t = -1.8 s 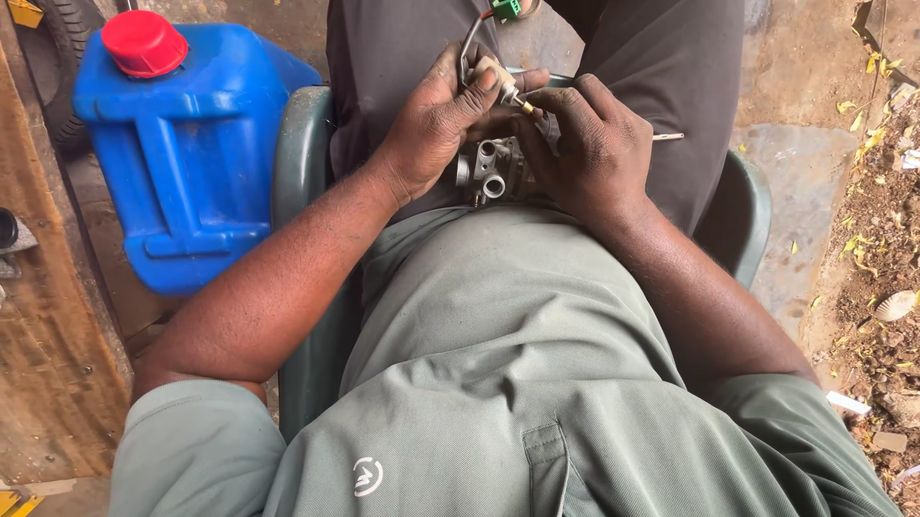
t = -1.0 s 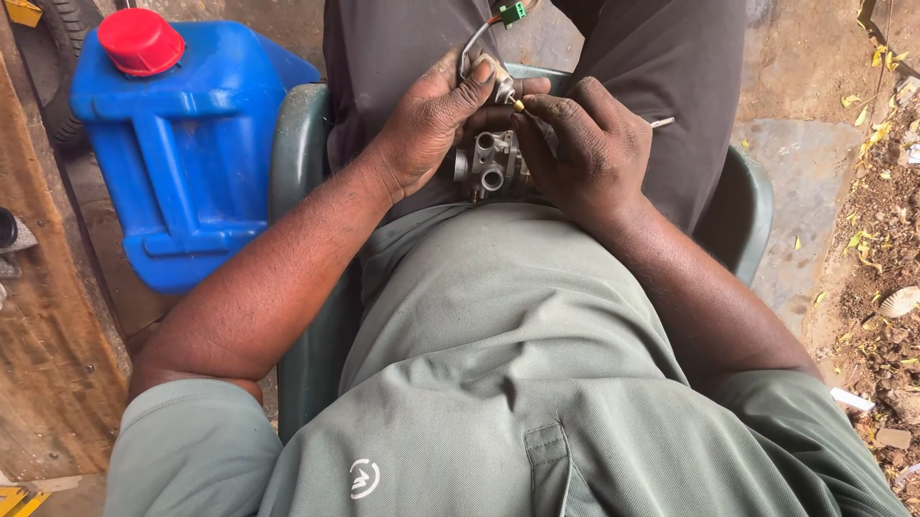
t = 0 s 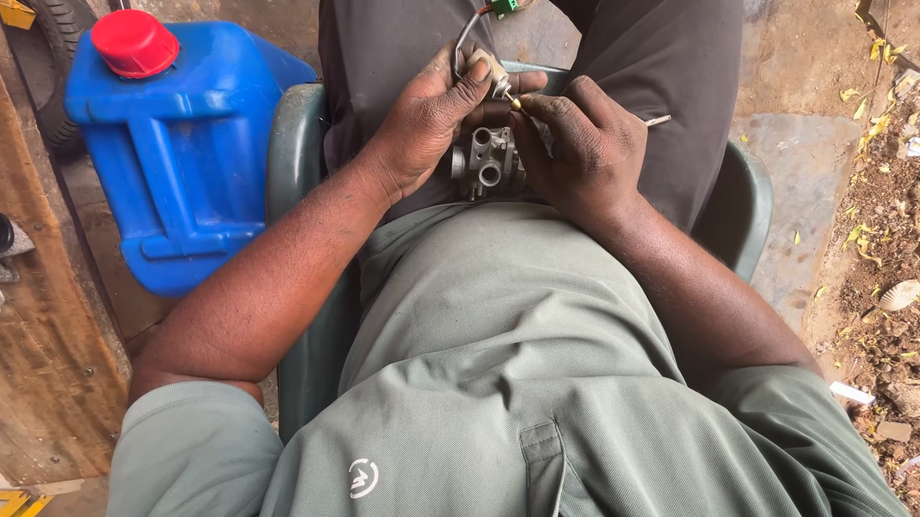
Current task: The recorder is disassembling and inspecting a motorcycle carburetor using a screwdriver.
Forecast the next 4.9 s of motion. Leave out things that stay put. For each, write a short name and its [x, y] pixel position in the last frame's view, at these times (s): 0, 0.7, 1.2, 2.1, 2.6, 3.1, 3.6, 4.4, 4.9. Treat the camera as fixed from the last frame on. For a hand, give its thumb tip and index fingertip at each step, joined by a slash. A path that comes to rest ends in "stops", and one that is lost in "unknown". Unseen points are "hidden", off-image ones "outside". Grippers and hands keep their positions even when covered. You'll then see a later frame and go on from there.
choke solenoid with wire and green connector: [490, 73] [494, 81] [492, 82] [482, 83] [477, 99] [474, 81] [477, 87] [495, 44] [499, 81]
left hand: [482, 62]/[507, 49] [489, 77]/[507, 61] [487, 77]/[504, 63] [480, 72]/[495, 53] [485, 103]/[501, 74] [456, 63]/[476, 69] [459, 75]/[483, 72] [503, 51]/[516, 35] [508, 85]/[518, 64]
right hand: [514, 114]/[528, 103] [514, 118]/[525, 103] [513, 119]/[522, 102] [538, 147]/[561, 146] [534, 139]/[553, 138] [532, 127]/[543, 121] [492, 118]/[503, 85] [526, 73]/[535, 59] [511, 109]/[521, 106]

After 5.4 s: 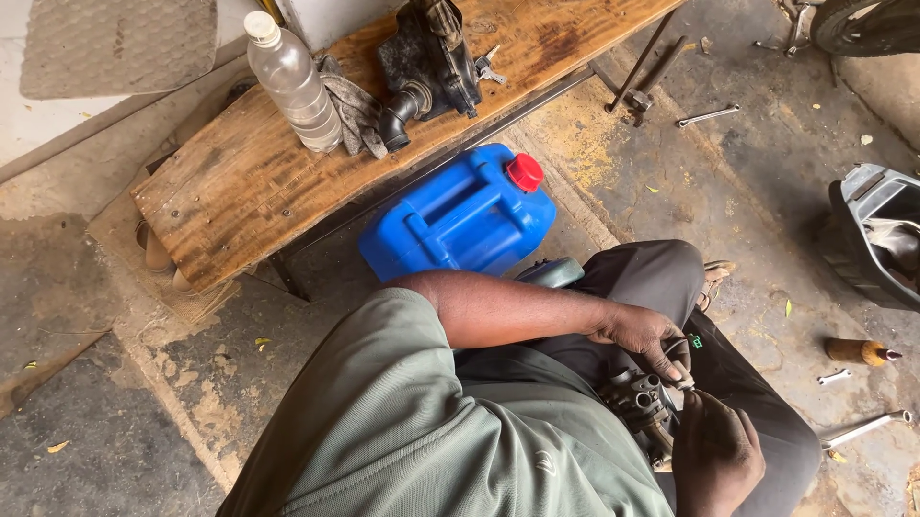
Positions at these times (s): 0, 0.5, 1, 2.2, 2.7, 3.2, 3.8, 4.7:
left hand: [676, 381]/[681, 376] [677, 383]/[681, 377] [680, 379]/[683, 373] [681, 385]/[683, 379] [681, 383]/[682, 378] [683, 382]/[684, 377] [684, 386]/[688, 381] [665, 363]/[673, 350]
right hand: [695, 393]/[701, 397] [694, 397]/[701, 396] [698, 398]/[709, 396] [693, 399]/[705, 401] [692, 399]/[704, 401] [692, 399]/[705, 399] [701, 407]/[711, 406] [678, 378]/[700, 381]

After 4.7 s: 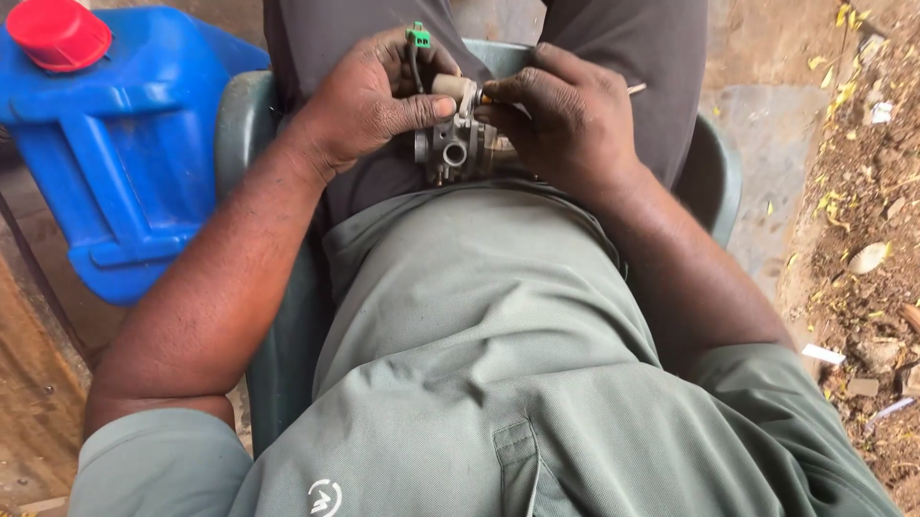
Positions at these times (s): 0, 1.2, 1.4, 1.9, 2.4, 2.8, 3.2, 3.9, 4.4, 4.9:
choke solenoid with wire and green connector: [453, 92] [431, 71] [427, 70] [417, 68] [430, 86] [435, 91] [441, 90] [440, 93] [449, 102] [449, 120]
metal carburetor with intake pipe: [456, 146] [448, 140] [448, 134] [452, 131] [453, 137] [457, 138] [459, 137] [452, 137] [448, 145] [444, 162]
left hand: [453, 108]/[450, 75] [439, 76]/[440, 50] [437, 76]/[435, 59] [434, 73]/[434, 49] [440, 97]/[434, 82] [445, 107]/[443, 81] [447, 113]/[446, 75] [434, 109]/[449, 74] [447, 115]/[456, 88] [447, 145]/[456, 93]
right hand: [479, 112]/[498, 93] [479, 124]/[498, 95] [479, 119]/[502, 95] [483, 114]/[506, 92] [481, 118]/[507, 100] [484, 119]/[505, 102] [492, 115]/[508, 97] [485, 117]/[507, 94] [485, 133]/[500, 98] [467, 127]/[470, 106]

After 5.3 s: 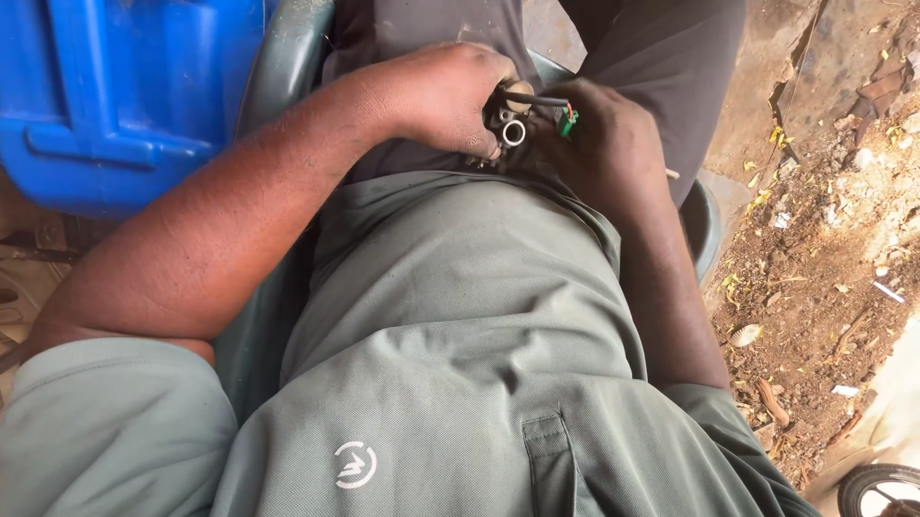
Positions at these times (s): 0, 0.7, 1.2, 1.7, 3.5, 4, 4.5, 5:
choke solenoid with wire and green connector: [516, 96] [529, 99] [539, 100] [537, 105] hidden [521, 35] [516, 43] [512, 51]
metal carburetor with intake pipe: [507, 138] [515, 136] [509, 72] [513, 77] [501, 84] [488, 101] stops
left hand: [493, 157]/[508, 102] [497, 180]/[496, 96] [512, 103]/outside [510, 104]/[507, 15] [485, 67]/[503, 29] [508, 52]/[514, 34] unknown
right hand: [530, 128]/[551, 92] [512, 180]/[547, 114] [533, 123]/[556, 92] [523, 133]/[552, 102] unknown

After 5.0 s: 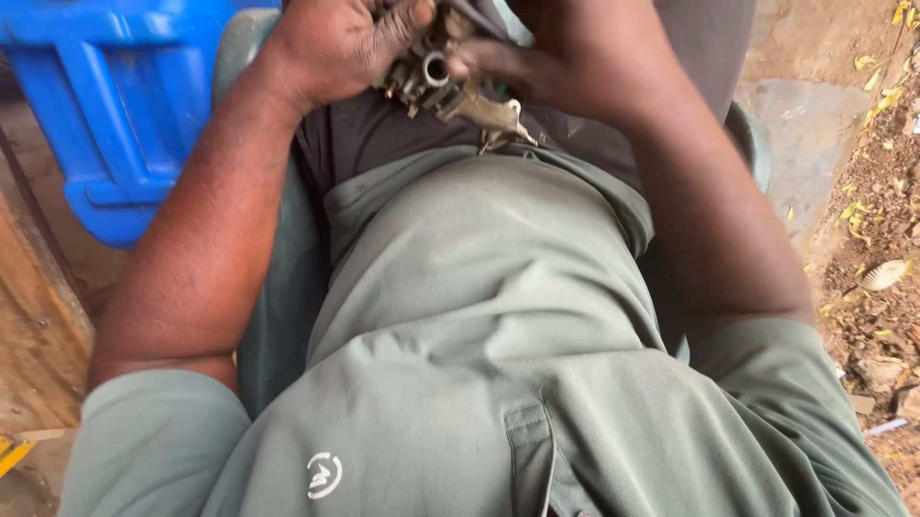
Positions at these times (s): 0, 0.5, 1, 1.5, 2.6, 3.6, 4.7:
choke solenoid with wire and green connector: [457, 20] [443, 20] [451, 26] [448, 34] [462, 18] [467, 77] [418, 84]
metal carburetor with intake pipe: [431, 78] [420, 76] [429, 82] [427, 86] [437, 76] [444, 107] [385, 113]
left hand: [431, 10]/[424, 25] [430, 10]/[457, 21] [429, 38]/[457, 21] [434, 54]/[464, 31] [432, 37]/[415, 33] [426, 96]/[463, 42] [340, 95]/[371, 45]
right hand: [508, 28]/[518, 11] outside/[657, 3] [607, 34]/[593, 21] [570, 41]/[555, 36] [567, 28]/[551, 19] [467, 79]/[464, 38] [426, 108]/[419, 55]

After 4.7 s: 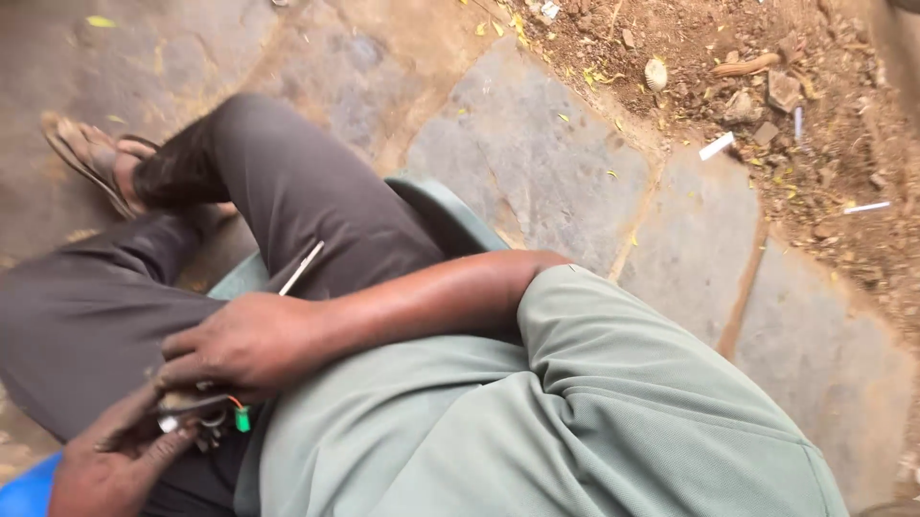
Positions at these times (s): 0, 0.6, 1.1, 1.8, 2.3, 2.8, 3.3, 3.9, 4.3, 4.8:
choke solenoid with wire and green connector: [187, 401] [199, 400] [207, 404] [219, 406] [229, 287] [234, 246] [197, 301] [177, 308] [207, 345] [218, 342]
metal carburetor with intake pipe: [201, 425] [212, 427] [217, 432] [219, 434] [219, 454] [198, 435] [211, 440] stops
left hand: [183, 433]/[175, 381] [197, 432]/[189, 380] [199, 434]/[194, 384] [223, 421]/[216, 378] [185, 470]/[190, 446] [174, 452]/[136, 422] [191, 314]/[159, 266] [129, 317]/[178, 296] [168, 324]/[207, 308] [184, 326]/[211, 310]
right hand: [209, 403]/[168, 389] [221, 411]/[183, 385] [225, 414]/[188, 390] [233, 419]/[200, 390] [218, 305]/[214, 288] [207, 239]/[228, 260] [161, 294]/[209, 290] [216, 316]/[193, 295] [235, 354]/[212, 328] [247, 357]/[231, 337]

